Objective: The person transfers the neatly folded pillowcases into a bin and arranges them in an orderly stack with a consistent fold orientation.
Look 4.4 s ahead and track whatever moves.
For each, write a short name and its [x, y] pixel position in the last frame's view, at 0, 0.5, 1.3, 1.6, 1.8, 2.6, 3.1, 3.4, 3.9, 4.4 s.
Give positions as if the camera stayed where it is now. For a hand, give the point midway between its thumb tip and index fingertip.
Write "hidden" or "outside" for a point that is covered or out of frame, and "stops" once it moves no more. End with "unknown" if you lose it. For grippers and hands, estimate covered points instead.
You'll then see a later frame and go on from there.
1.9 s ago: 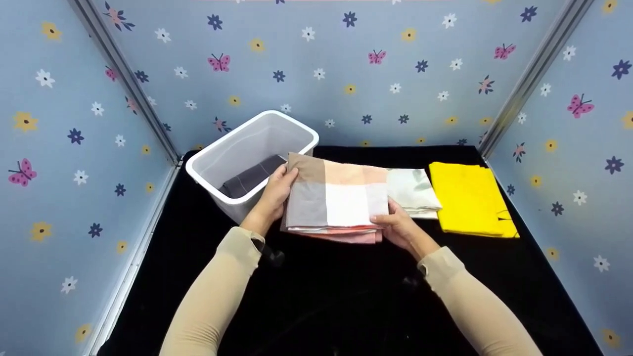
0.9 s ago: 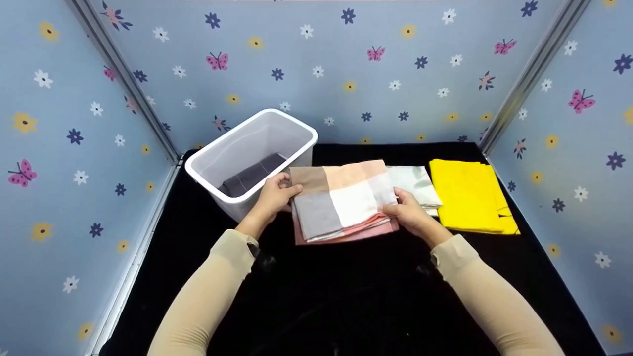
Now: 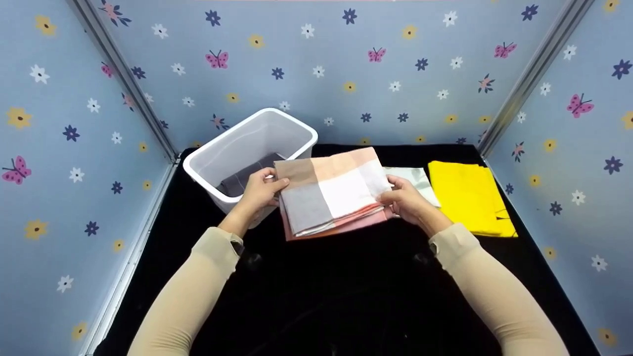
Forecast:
peach, grey and white checked pillowcase: [332, 192] [323, 190] [301, 180] [295, 172] [292, 165] [269, 143] [255, 134] [248, 131] [238, 135] [241, 145]
left hand: [282, 175] [273, 173] [252, 166] [245, 161] [241, 154] [218, 135] [207, 133] [201, 134] [192, 141] [197, 149]
right hand: [368, 187] [361, 178] [344, 164] [339, 159] [335, 154] [317, 136] [306, 127] [300, 124] [289, 130] [287, 135]

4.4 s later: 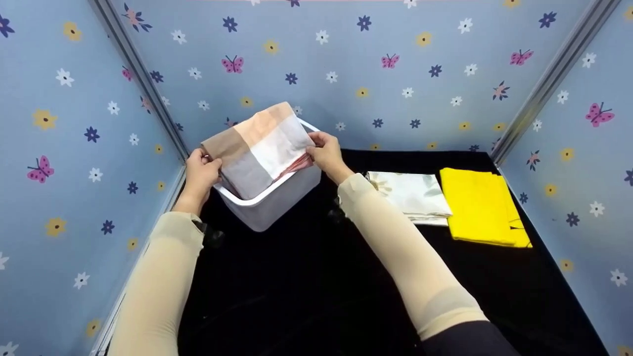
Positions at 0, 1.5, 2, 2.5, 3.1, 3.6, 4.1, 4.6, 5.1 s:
peach, grey and white checked pillowcase: [259, 150] [272, 177] stops
left hand: [211, 152] [264, 147] [284, 151] [296, 160] [308, 174] [314, 185] [319, 193] [323, 202] [330, 207]
right hand: [299, 139] [343, 139] [355, 142] [367, 150] [380, 160] [384, 171] [389, 183] [395, 192] [399, 199]

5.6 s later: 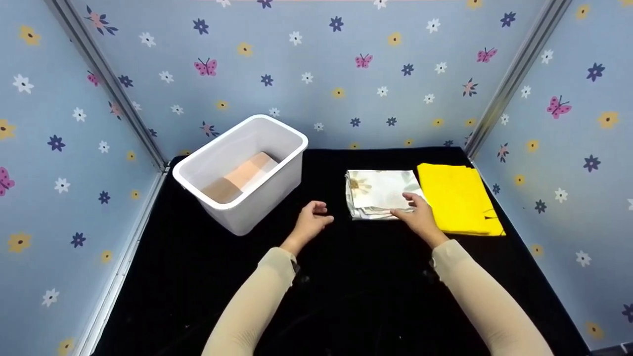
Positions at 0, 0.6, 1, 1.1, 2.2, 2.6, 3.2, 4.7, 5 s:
left hand: [322, 208] [334, 205] [341, 204] [343, 205] [353, 210] [355, 205] [353, 199] [342, 201] [342, 200]
right hand: [390, 198] [395, 202] [399, 198] [400, 198] [397, 208] [401, 210] [403, 205] [399, 207] [398, 202]

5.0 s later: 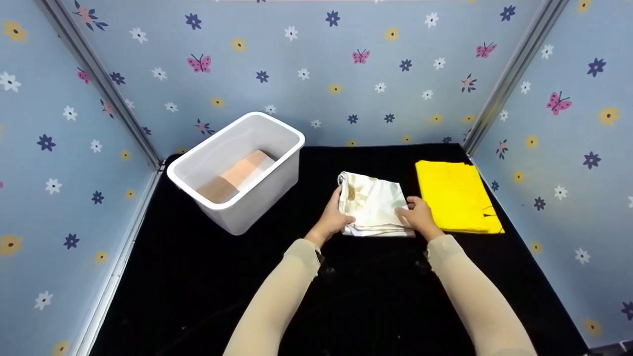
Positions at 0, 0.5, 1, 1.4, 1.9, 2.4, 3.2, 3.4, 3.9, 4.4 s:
white leaf-print pillowcase: [375, 205] [372, 213] [374, 212] [372, 211] [360, 217] [349, 210] [341, 205] [341, 204] [342, 205] [342, 215]
left hand: [340, 198] [336, 199] [341, 199] [346, 195] [337, 200] [315, 188] [304, 183] [304, 183] [303, 183] [307, 196]
right hand: [396, 200] [390, 204] [389, 205] [388, 198] [379, 196] [374, 200] [359, 212] [356, 217] [364, 204] [363, 209]

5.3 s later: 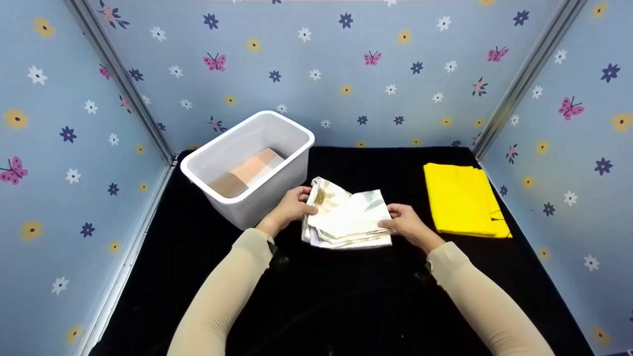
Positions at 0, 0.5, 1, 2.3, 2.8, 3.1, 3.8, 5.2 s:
white leaf-print pillowcase: [346, 215] [344, 208] [342, 198] [330, 183] [322, 181] [317, 180] [304, 176] [268, 174]
left hand: [310, 198] [306, 192] [301, 184] [285, 170] [276, 169] [271, 169] [259, 168] [230, 161]
right hand: [371, 216] [371, 208] [370, 200] [359, 185] [353, 183] [349, 180] [337, 168] [298, 154]

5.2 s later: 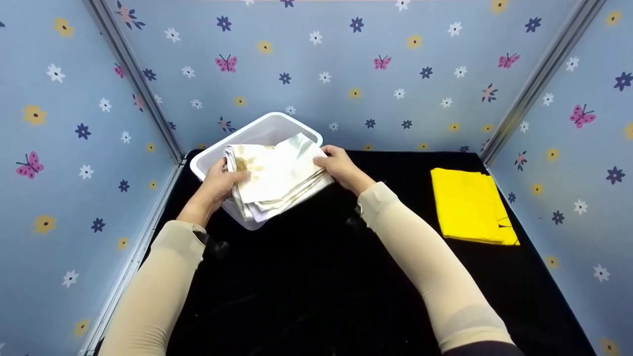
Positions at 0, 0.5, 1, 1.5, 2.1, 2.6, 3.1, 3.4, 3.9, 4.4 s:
white leaf-print pillowcase: [276, 175] [274, 177] [269, 172] [259, 147] [251, 138] [251, 146] [254, 175] stops
left hand: [239, 161] [233, 159] [227, 160] [214, 144] [203, 142] [205, 149] [201, 150] [210, 148] [231, 144] [250, 146]
right hand: [306, 156] [303, 167] [305, 167] [300, 140] [294, 132] [292, 140] [299, 141] [301, 140] [311, 140] [327, 141]

